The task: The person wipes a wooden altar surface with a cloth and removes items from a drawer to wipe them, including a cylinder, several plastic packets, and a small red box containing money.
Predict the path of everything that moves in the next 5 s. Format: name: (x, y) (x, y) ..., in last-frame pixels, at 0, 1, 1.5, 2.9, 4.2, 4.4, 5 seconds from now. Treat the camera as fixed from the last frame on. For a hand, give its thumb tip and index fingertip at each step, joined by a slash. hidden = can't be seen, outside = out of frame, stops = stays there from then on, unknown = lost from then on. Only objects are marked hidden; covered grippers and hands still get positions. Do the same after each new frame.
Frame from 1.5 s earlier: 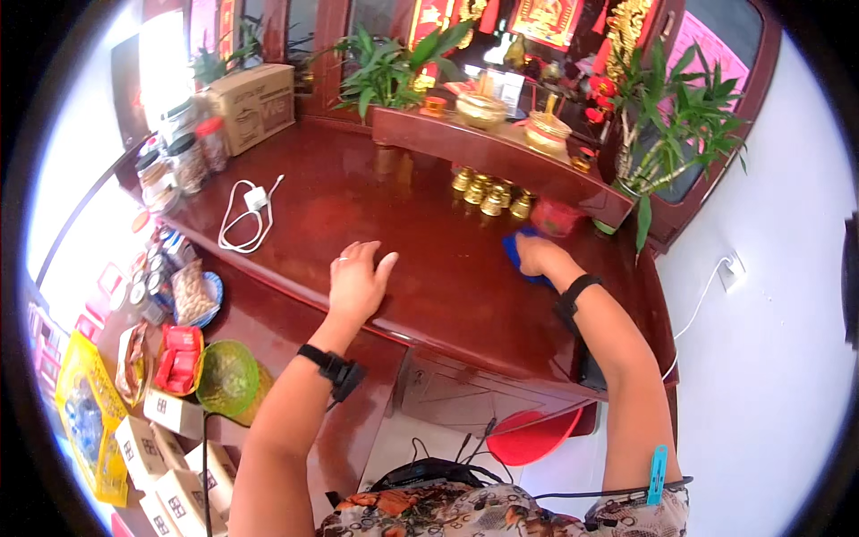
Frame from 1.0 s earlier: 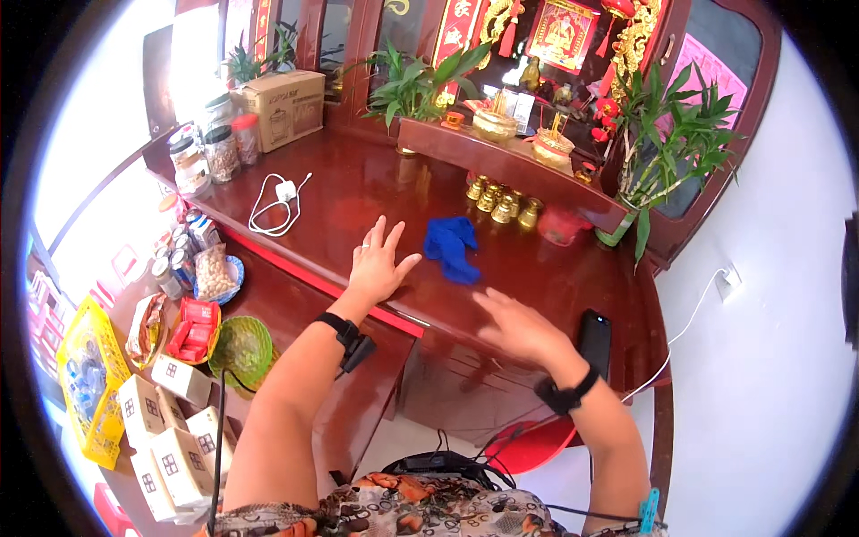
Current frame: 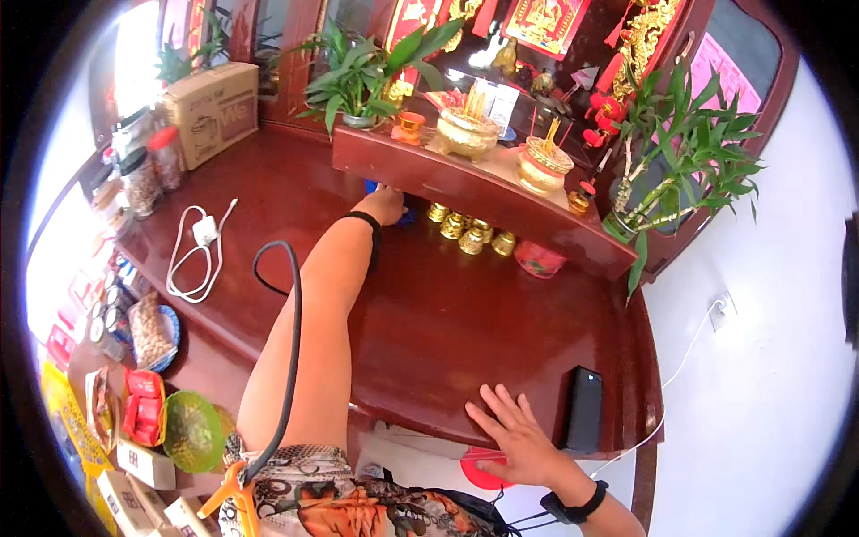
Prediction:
blue cloth: (392, 205) (284, 212) (468, 364) (400, 381) (168, 296) (173, 284) (386, 393)
left hand: (407, 210)/(401, 186) (303, 232)/(283, 209) (463, 401)/(470, 365) (407, 428)/(405, 395) (178, 274)/(158, 262) (167, 255)/(145, 268) (364, 364)/(364, 363)
right hand: (480, 460)/(471, 403) (486, 446)/(470, 402) (477, 432)/(478, 382) (484, 436)/(478, 390) (493, 444)/(485, 395) (493, 444)/(486, 395) (479, 433)/(478, 388)

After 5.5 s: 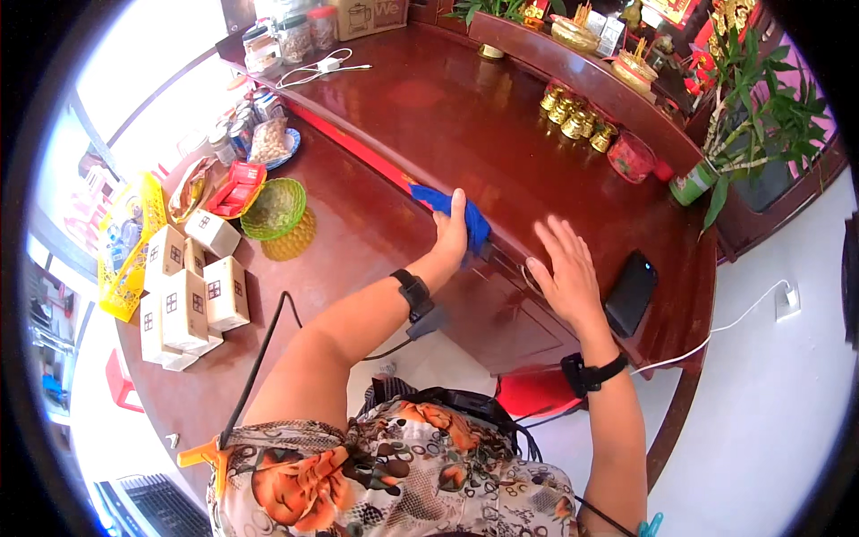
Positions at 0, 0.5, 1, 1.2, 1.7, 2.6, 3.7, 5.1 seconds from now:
blue cloth: (456, 216) (469, 305) (473, 262) (498, 280) (536, 318) (535, 335) (459, 305) (457, 381)
wooden drawer with metal handle: (517, 278) (517, 278) (517, 278) (517, 278) (517, 278) (545, 286) (493, 368) (432, 425)
left hand: (456, 192)/(448, 203) (476, 289)/(477, 286) (404, 298)/(413, 285) (382, 303)/(390, 288) (348, 334)/(354, 311) (352, 340)/(357, 319) (327, 370)/(329, 349) (338, 373)/(337, 353)
right hand: (537, 259)/(547, 223) (487, 338)/(493, 298) (502, 275)/(491, 248) (524, 299)/(519, 271) (544, 327)/(560, 314) (545, 338)/(538, 319) (480, 311)/(482, 274) (465, 385)/(445, 331)

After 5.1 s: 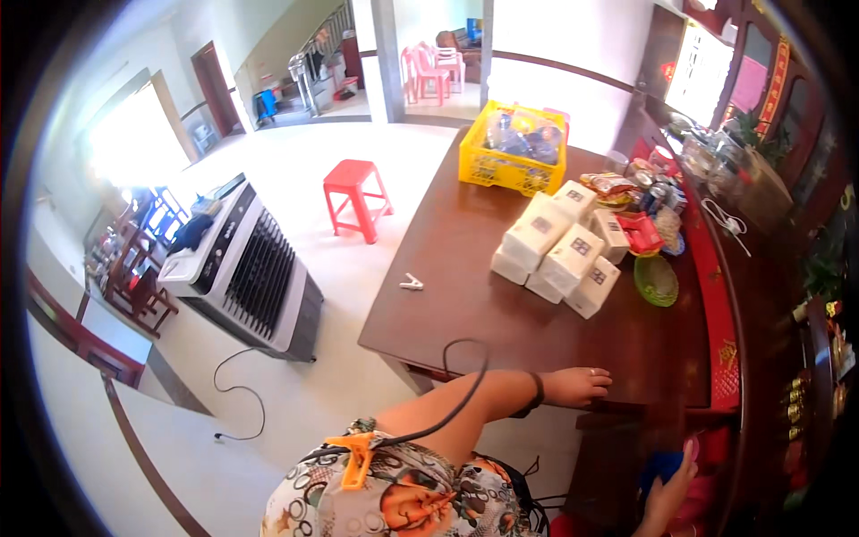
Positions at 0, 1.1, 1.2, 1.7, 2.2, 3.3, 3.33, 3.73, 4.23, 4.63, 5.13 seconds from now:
blue cloth: (662, 471) (527, 363) (528, 362) (533, 367) (542, 370) (554, 441) (567, 450) (623, 532) outside outside outside
left hand: (589, 398)/(607, 389) (223, 276)/(205, 266) (218, 281)/(205, 268) (209, 282)/(204, 270) (186, 299)/(184, 291) (353, 256)/(357, 239) (369, 259)/(376, 240) (629, 454)/(652, 444) outside/(682, 526) (662, 533)/(679, 516) (667, 501)/(672, 492)
right hand: (660, 478)/(692, 439) (519, 359)/(532, 333) (520, 359)/(530, 333) (527, 364)/(534, 343) (536, 369)/(546, 347) (559, 444)/(577, 426) (572, 457)/(591, 438) outside/(648, 529) outside outside outside

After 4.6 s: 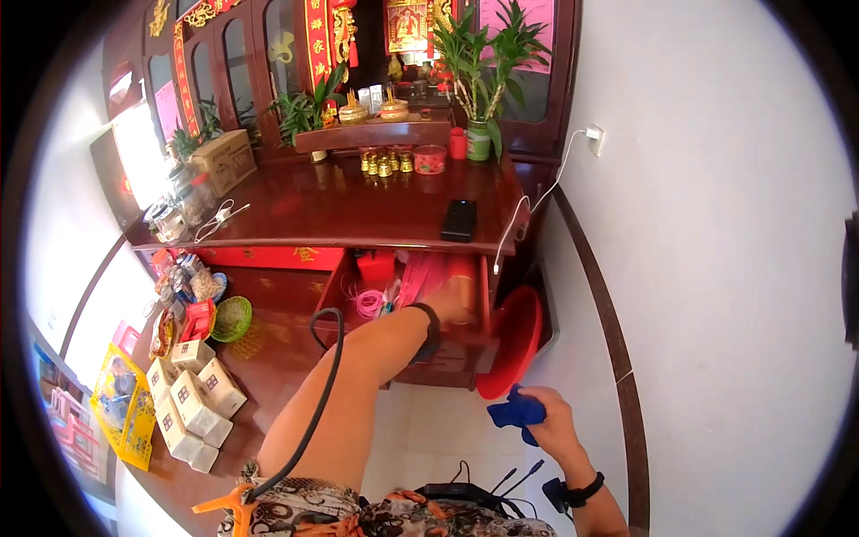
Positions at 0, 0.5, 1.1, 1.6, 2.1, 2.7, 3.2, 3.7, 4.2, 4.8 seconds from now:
blue cloth: (518, 413) (517, 413) (524, 426) (502, 408) (471, 367) (481, 398) (485, 400) (480, 401) (484, 399) (492, 389)
wooden drawer with metal handle: (419, 329) (419, 329) (419, 329) (419, 329) (407, 331) (403, 361) (394, 366) (396, 367) (401, 365) (381, 354)
red and gold cylinder: (462, 279) (453, 282) (447, 279) (452, 281) (448, 284) (418, 292) (397, 307) (402, 308) (370, 328) (311, 408)
left hand: (472, 308)/(458, 290) (435, 312)/(428, 306) (456, 293)/(435, 277) (453, 290)/(430, 278) (436, 298)/(450, 260) (378, 318)/(398, 288) (327, 322)/(346, 308) (378, 343)/(366, 301) (347, 353)/(336, 316) (312, 456)/(313, 438)
right hand: (526, 413)/(524, 387) (523, 414)/(520, 387) (527, 425)/(528, 401) (508, 415)/(502, 381) (479, 365)/(474, 320) (490, 404)/(478, 362) (493, 405)/(482, 363) (488, 404)/(477, 361) (493, 399)/(480, 358) (501, 375)/(483, 330)

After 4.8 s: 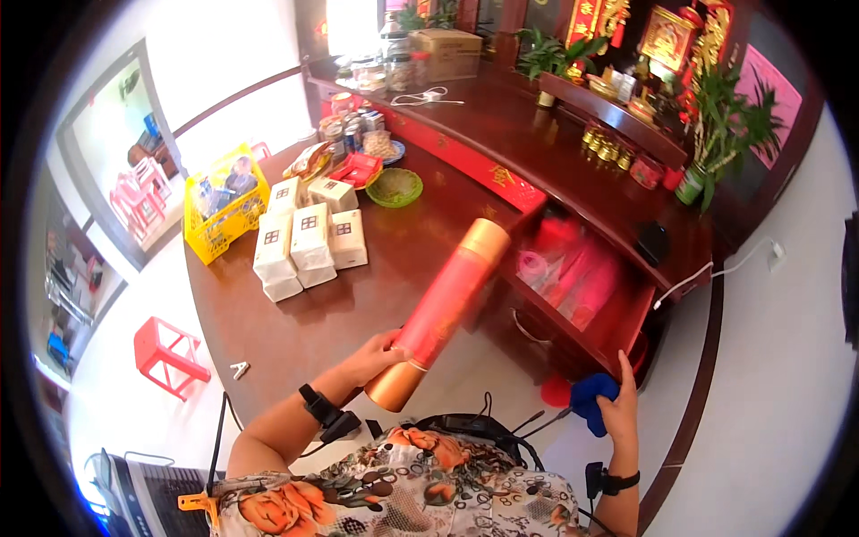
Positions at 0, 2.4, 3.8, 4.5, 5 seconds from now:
blue cloth: (592, 400) (465, 294) (460, 259) (403, 301) (350, 214)
red and gold cylinder: (440, 311) (432, 206) (289, 276) (343, 247) (346, 253)
left hand: (411, 351)/(417, 336) (439, 303)/(402, 226) (296, 286)/(317, 252) (360, 283)/(360, 276) (380, 308)/(395, 299)
right hand: (606, 395)/(622, 349) (460, 282)/(452, 258) (460, 234)/(454, 234) (403, 293)/(406, 278) (331, 213)/(335, 185)

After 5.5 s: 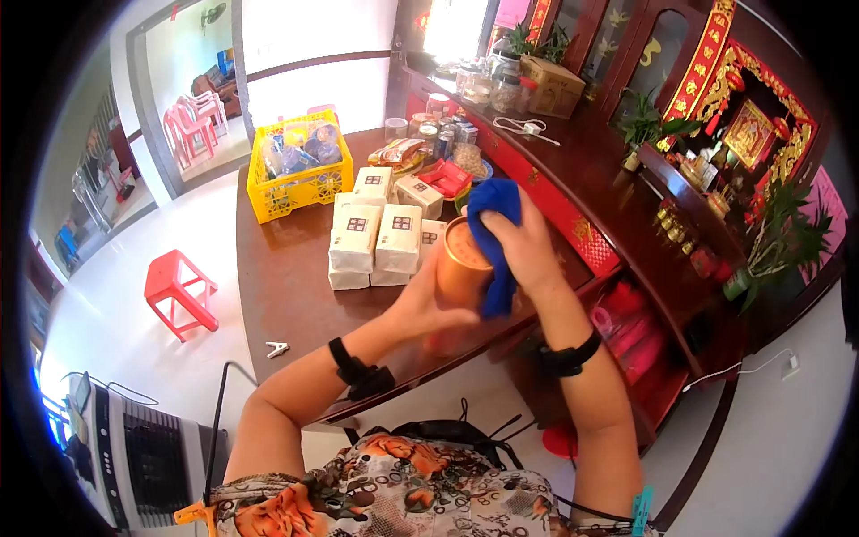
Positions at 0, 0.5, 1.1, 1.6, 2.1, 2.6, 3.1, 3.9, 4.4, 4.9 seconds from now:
blue cloth: (495, 239) (488, 319) (472, 342) (461, 346) (523, 361) (581, 380) (626, 400) (603, 412) (600, 405) (611, 417)
red and gold cylinder: (459, 285) (469, 279) (469, 280) (402, 254) (273, 224) (304, 205) (382, 233) stops
left hand: (475, 311)/(454, 233) (475, 299)/(459, 230) (477, 310)/(456, 255) (405, 295)/(373, 243) (288, 213)/(248, 203) (298, 196)/(267, 182) (367, 211)/(350, 183) (590, 333)/(586, 321) (583, 328)/(580, 320) (592, 297)/(585, 303)
right hand: (495, 207)/(491, 192) (488, 302)/(498, 266) (470, 310)/(455, 306) (458, 354)/(446, 330) (530, 370)/(520, 342) (588, 393)/(598, 362) (627, 419)/(644, 403) (603, 431)/(621, 418) stops

